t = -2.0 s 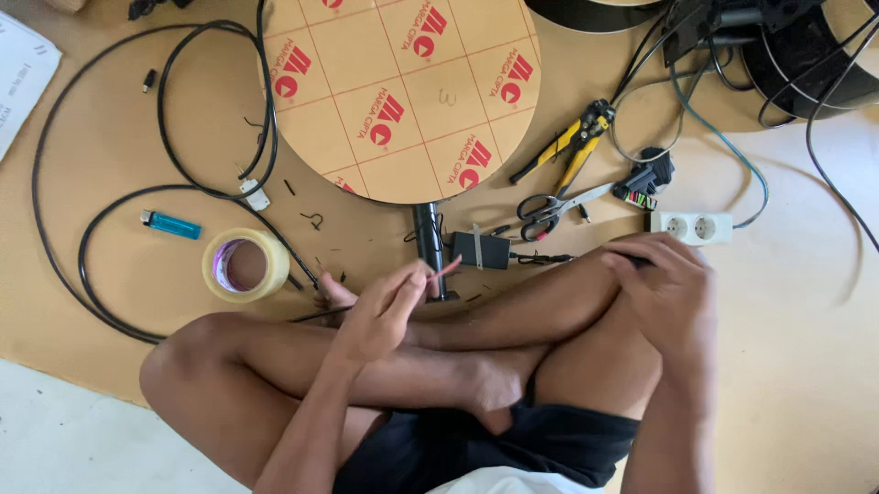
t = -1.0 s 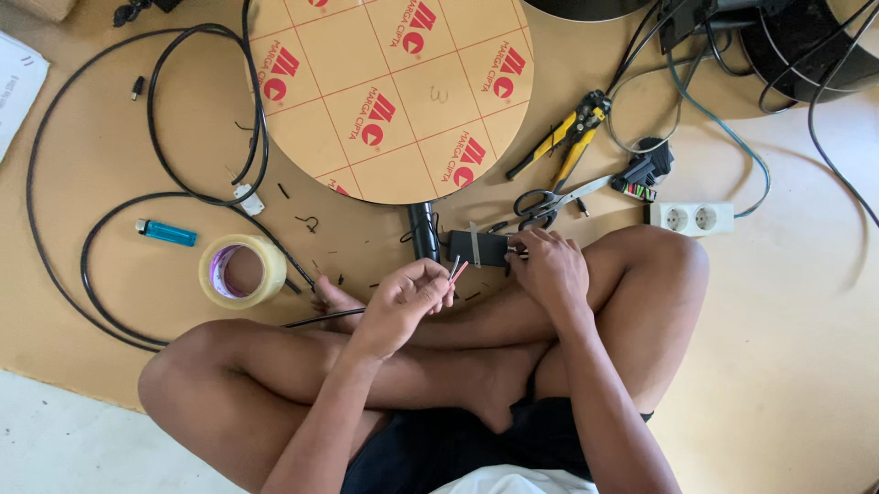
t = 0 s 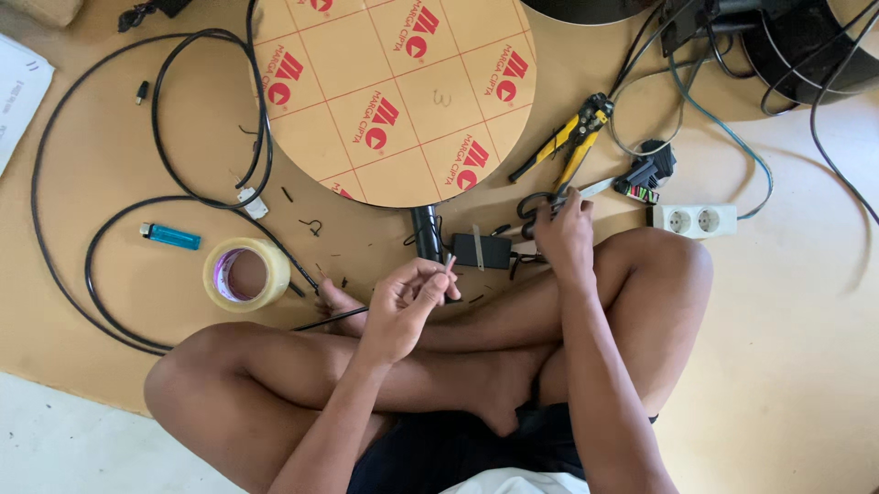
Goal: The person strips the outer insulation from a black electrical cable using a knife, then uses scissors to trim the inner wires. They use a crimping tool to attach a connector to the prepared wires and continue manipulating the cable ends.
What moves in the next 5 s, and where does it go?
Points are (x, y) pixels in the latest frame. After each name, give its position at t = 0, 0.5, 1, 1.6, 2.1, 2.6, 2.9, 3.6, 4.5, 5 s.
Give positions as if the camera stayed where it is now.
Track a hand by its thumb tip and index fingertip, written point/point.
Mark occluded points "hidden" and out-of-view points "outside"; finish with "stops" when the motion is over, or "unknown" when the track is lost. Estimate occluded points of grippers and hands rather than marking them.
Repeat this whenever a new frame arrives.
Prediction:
black electrical cable: (331, 320) (313, 330) (328, 325) (338, 320) (339, 320) (339, 320) (343, 321) (336, 317) (343, 311) (344, 318)
black-handled scissors: (560, 200) (555, 208) (548, 301) (511, 333) (506, 337) (502, 339) (505, 338) (557, 219) (488, 299) (492, 315)
left hand: (447, 274)/(455, 285) (436, 288)/(443, 289) (462, 299)/(463, 303) (475, 295)/(477, 291) (478, 304)/(480, 300) (480, 308)/(483, 304) (471, 291)/(480, 305) (446, 288)/(456, 271) (439, 261)/(438, 257) (451, 270)/(458, 274)
right hand: (546, 207)/(569, 191) (544, 201)/(554, 204) (553, 326)/(541, 284) (505, 376)/(497, 321) (499, 375)/(492, 328) (487, 365)/(492, 346) (494, 360)/(493, 344) (521, 241)/(576, 194) (470, 329)/(484, 261) (481, 352)/(477, 298)

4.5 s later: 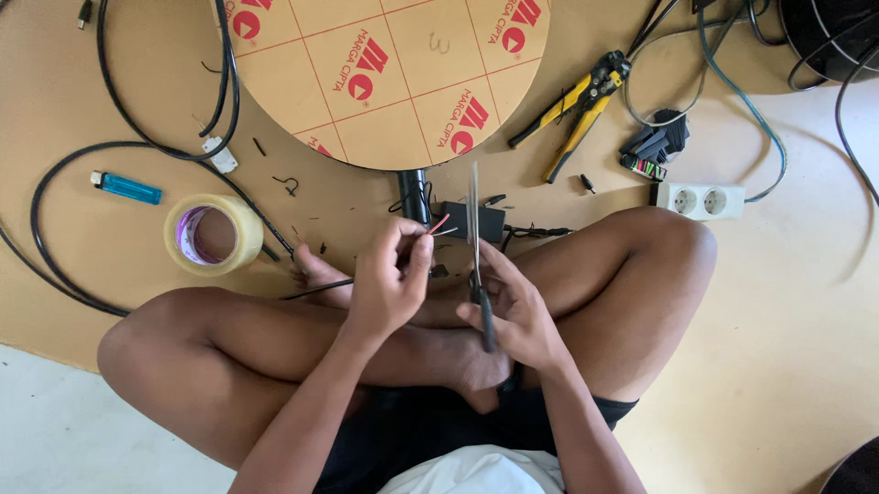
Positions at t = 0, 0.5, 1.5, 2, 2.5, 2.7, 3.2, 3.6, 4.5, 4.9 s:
black electrical cable: (319, 288) (320, 295) (328, 295) (326, 298) (318, 297) (310, 288) (302, 279) (294, 281) (279, 280) (273, 285)
black-handled scissors: (478, 279) (474, 298) (480, 308) (531, 291) (598, 181) (595, 172) (576, 191) (569, 209) stops
yellow and black wire stripper: (580, 107) (580, 107) (580, 107) (580, 107) (580, 107) (580, 107) (580, 107) (576, 101) (565, 140) (484, 247)
left hand: (428, 237)/(427, 233) (440, 248)/(448, 253) (461, 261)/(466, 264) (443, 263)/(455, 261) (429, 259)/(441, 243) (431, 247)/(439, 236) (416, 227)/(419, 218) (422, 233)/(427, 226) (406, 230)/(401, 228) (415, 245)/(413, 238)
right hand: (458, 310)/(477, 238) (467, 336)/(467, 279) (471, 332)/(471, 297) (508, 287)/(525, 251) (566, 190)/(600, 163) (568, 181)/(584, 169) (561, 166)/(591, 144) (554, 144)/(570, 149) (554, 197)/(541, 158) (474, 321)/(475, 303)

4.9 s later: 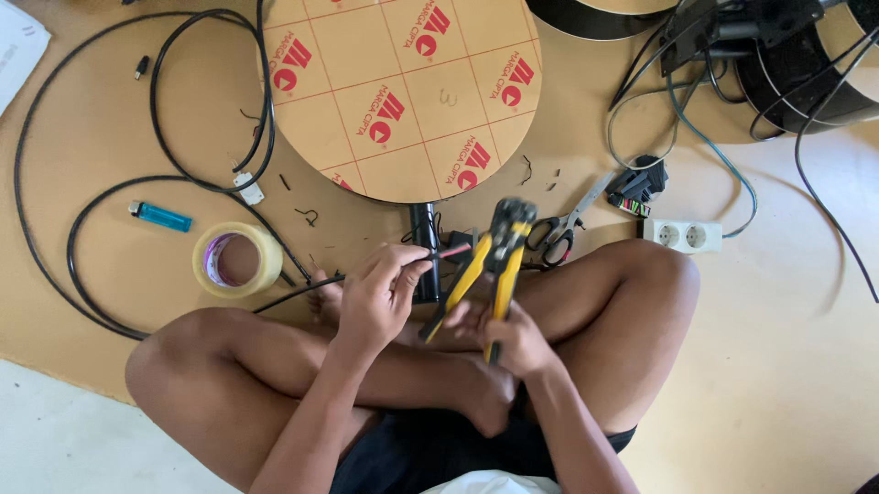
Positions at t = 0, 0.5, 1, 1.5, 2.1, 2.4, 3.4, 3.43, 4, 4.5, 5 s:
black electrical cable: (302, 291) (296, 291) (298, 296) (301, 297) (303, 296) (304, 295) (303, 296) (303, 296) (309, 296) (315, 297) (321, 302)
yellow and black wire stripper: (488, 268) (457, 300) (456, 301) (458, 305) (457, 306) (455, 306) (454, 308) (455, 308) (497, 298) (516, 252) (552, 177)
left hand: (429, 258)/(427, 253) (429, 269)/(430, 262) (423, 271)/(426, 262) (425, 271)/(431, 265) (429, 272)/(433, 266) (426, 270)/(429, 265) (426, 275)/(428, 268) (426, 274)/(428, 267) (442, 283)/(438, 276) (443, 280)/(446, 274) (440, 265)/(449, 260)
right hand: (479, 337)/(479, 320) (469, 381)/(429, 363) (463, 370)/(439, 359) (471, 371)/(449, 350) (453, 368)/(441, 359) (447, 367)/(429, 355) (443, 369)/(438, 363) (444, 369)/(437, 362) (477, 342)/(468, 332) (503, 271)/(499, 283) (544, 185)/(546, 189)

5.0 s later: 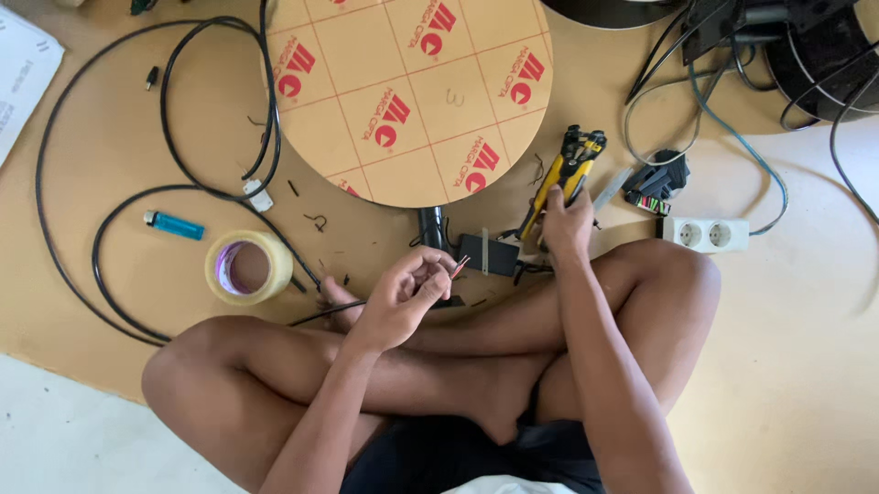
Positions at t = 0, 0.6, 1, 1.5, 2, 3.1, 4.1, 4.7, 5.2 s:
black electrical cable: (327, 313) (325, 311) (308, 313) (402, 307) (304, 315) (312, 279) (336, 268) (358, 262) (357, 261)
black power adapter: (488, 255) (488, 255) (488, 255) (488, 255) (494, 252) (508, 259) (497, 276) stops
thin grey cutter blade: (485, 251) (485, 251) (485, 251) (485, 251) hidden (523, 241) hidden hidden (500, 239)
left hand: (446, 274)/(456, 268) (449, 263)/(451, 259) (412, 255)/(415, 250) (398, 248)/(396, 239) (392, 252)/(389, 237) (417, 236)/(417, 237) (449, 279)/(468, 249) (478, 265)/(494, 244) (474, 266)/(478, 260)
right hand: (556, 185)/(558, 189) (544, 190)/(570, 181) (575, 242)/(604, 215) (525, 273)/(518, 259) (466, 251)/(465, 222) (541, 226)/(536, 214) (515, 246)/(524, 247) (479, 269)/(473, 263) (497, 259)/(493, 254)

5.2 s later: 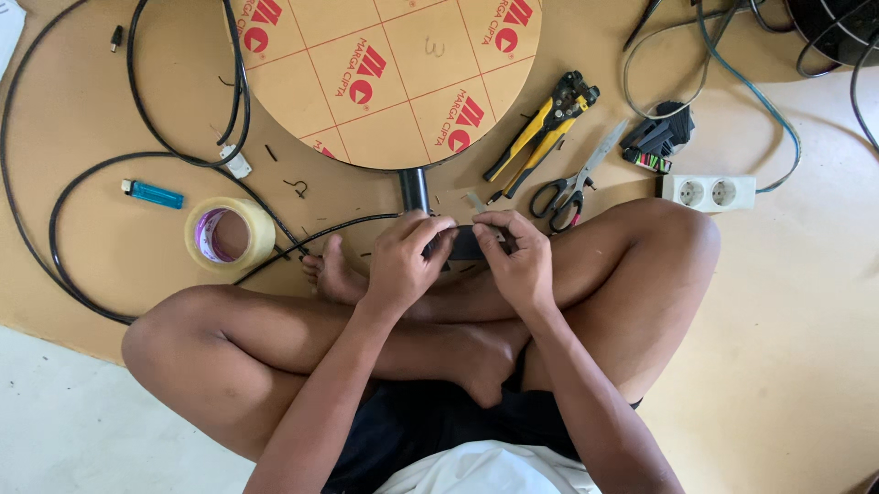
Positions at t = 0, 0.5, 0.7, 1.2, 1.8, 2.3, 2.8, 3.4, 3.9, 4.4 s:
left hand: (454, 232)/(456, 226) (453, 232)/(447, 231) (458, 235)/(453, 232) (445, 229)/(439, 228) (447, 234)/(444, 228) (447, 231)/(445, 227) (446, 232)/(441, 228) (441, 229)/(441, 234) (442, 232)/(447, 239) (435, 230)/(438, 240)
right hand: (477, 224)/(473, 219) (476, 223)/(472, 220) (477, 224)/(475, 219) (468, 237)/(468, 231) (466, 240)/(468, 241) (467, 240)/(469, 244) (462, 245)/(465, 247) (460, 241)/(462, 239) (460, 243)/(460, 242) (455, 243)/(457, 246)

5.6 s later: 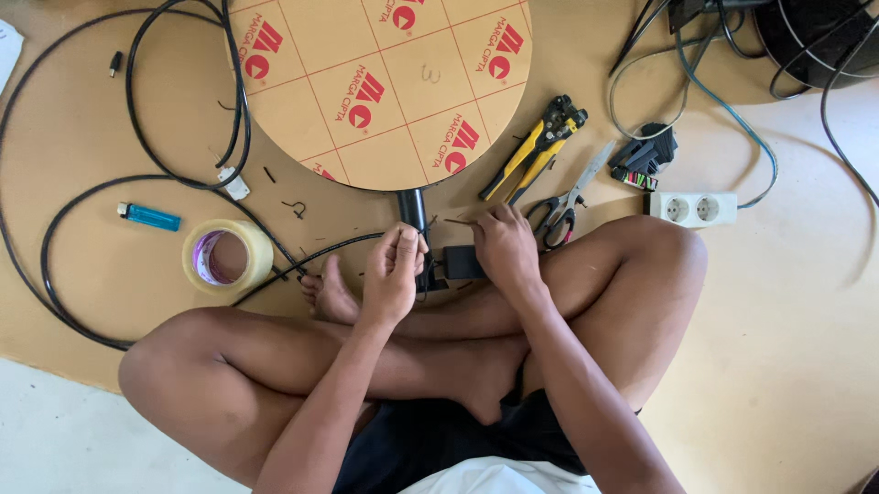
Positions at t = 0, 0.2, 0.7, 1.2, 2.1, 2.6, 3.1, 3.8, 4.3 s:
left hand: (408, 229)/(425, 251) (413, 230)/(431, 255) (420, 227)/(436, 252) (442, 241)/(454, 254) (446, 249)/(443, 242) (446, 248)/(444, 241) (450, 246)/(450, 232) (453, 252)/(458, 252) (447, 250)/(446, 252)
right hand: (475, 227)/(476, 222) (469, 225)/(465, 218) (463, 251)/(443, 219) (464, 248)/(446, 218) (453, 248)/(460, 234) (454, 248)/(458, 243) (460, 240)/(458, 232) (472, 238)/(465, 237) (466, 238)/(453, 235)

